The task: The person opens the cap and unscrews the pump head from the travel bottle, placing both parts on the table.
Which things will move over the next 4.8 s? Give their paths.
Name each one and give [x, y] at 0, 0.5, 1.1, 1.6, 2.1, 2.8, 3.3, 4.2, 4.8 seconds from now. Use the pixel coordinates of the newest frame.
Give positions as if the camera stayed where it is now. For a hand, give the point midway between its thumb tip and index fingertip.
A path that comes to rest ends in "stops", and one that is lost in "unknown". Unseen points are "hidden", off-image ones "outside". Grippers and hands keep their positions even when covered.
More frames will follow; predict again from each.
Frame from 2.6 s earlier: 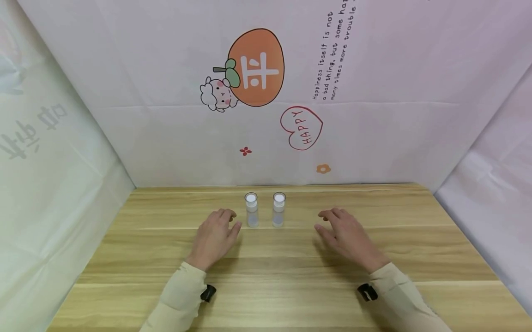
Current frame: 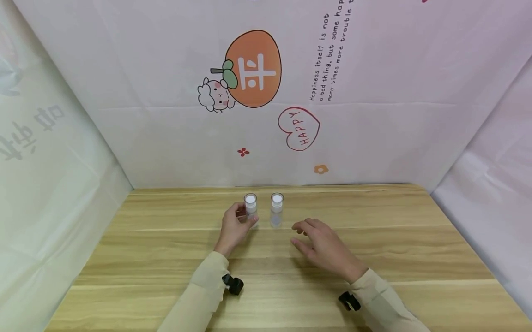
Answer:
clear travel bottle: [250, 218] [253, 217] [258, 219] [259, 225] [263, 228] [269, 230] [269, 229] stops
clear plastic cap: [250, 200] [258, 202] [267, 206] [277, 213] [284, 221] [291, 227] [292, 226] [294, 225] [296, 224]
white pump head: [250, 205] [257, 206] [265, 209] [273, 215] [279, 222] [286, 227] [287, 226] [289, 226] [291, 224]
left hand: [258, 211] [261, 213] [269, 216] [273, 223] [276, 227] [282, 230] stops
right hand: [297, 236] [295, 235] [294, 228] [292, 225] [290, 223] [288, 227] [289, 229] [294, 228] [294, 227]

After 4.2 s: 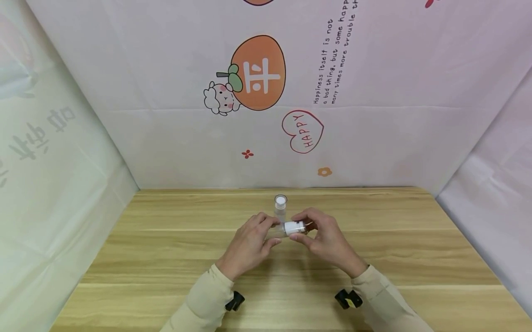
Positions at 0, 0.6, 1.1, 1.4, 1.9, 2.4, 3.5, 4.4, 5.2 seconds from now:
clear plastic cap: [298, 227] [299, 226] [301, 223] [301, 223] [301, 225] [301, 225] [308, 222] [319, 219] [339, 216]
right hand: [297, 229] [298, 228] [299, 227] [298, 226] [298, 227] [299, 227] [302, 224] [317, 220] [334, 217]

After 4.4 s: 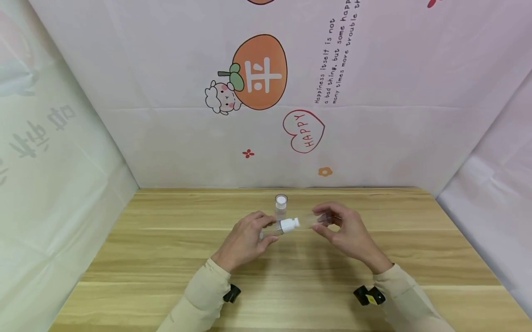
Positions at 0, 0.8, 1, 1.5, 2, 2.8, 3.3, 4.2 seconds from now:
clear plastic cap: [320, 219] [340, 216] [346, 216] [363, 216] [376, 216] [396, 218] [407, 220] [412, 226]
right hand: [318, 220] [334, 217] [340, 216] [359, 215] [373, 216] [396, 218] [408, 220] [417, 226]

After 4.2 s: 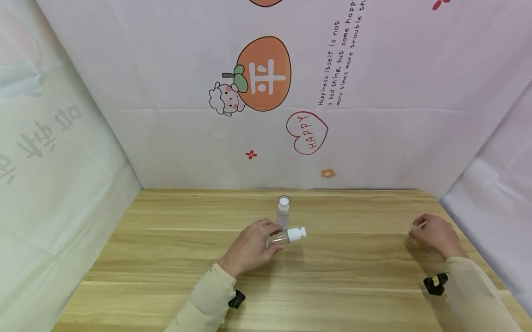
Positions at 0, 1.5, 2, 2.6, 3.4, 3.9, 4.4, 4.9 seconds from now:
right hand: [421, 228] [420, 222] [410, 217] [390, 215] [358, 220] [342, 223] [328, 227] [318, 234]

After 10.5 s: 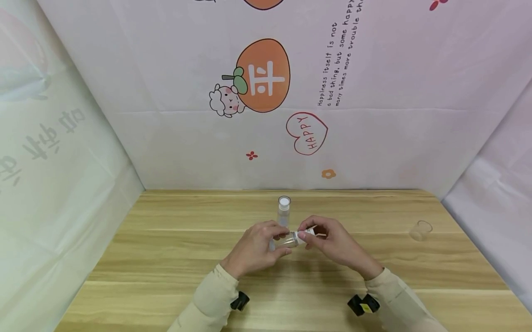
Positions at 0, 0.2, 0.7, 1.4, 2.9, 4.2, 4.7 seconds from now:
white pump head: [305, 235] [305, 235] [305, 234] [305, 235] [322, 231] [343, 223] [342, 223]
right hand: [304, 235] [304, 235] [304, 233] [305, 238] [319, 231] [342, 225] [344, 225]

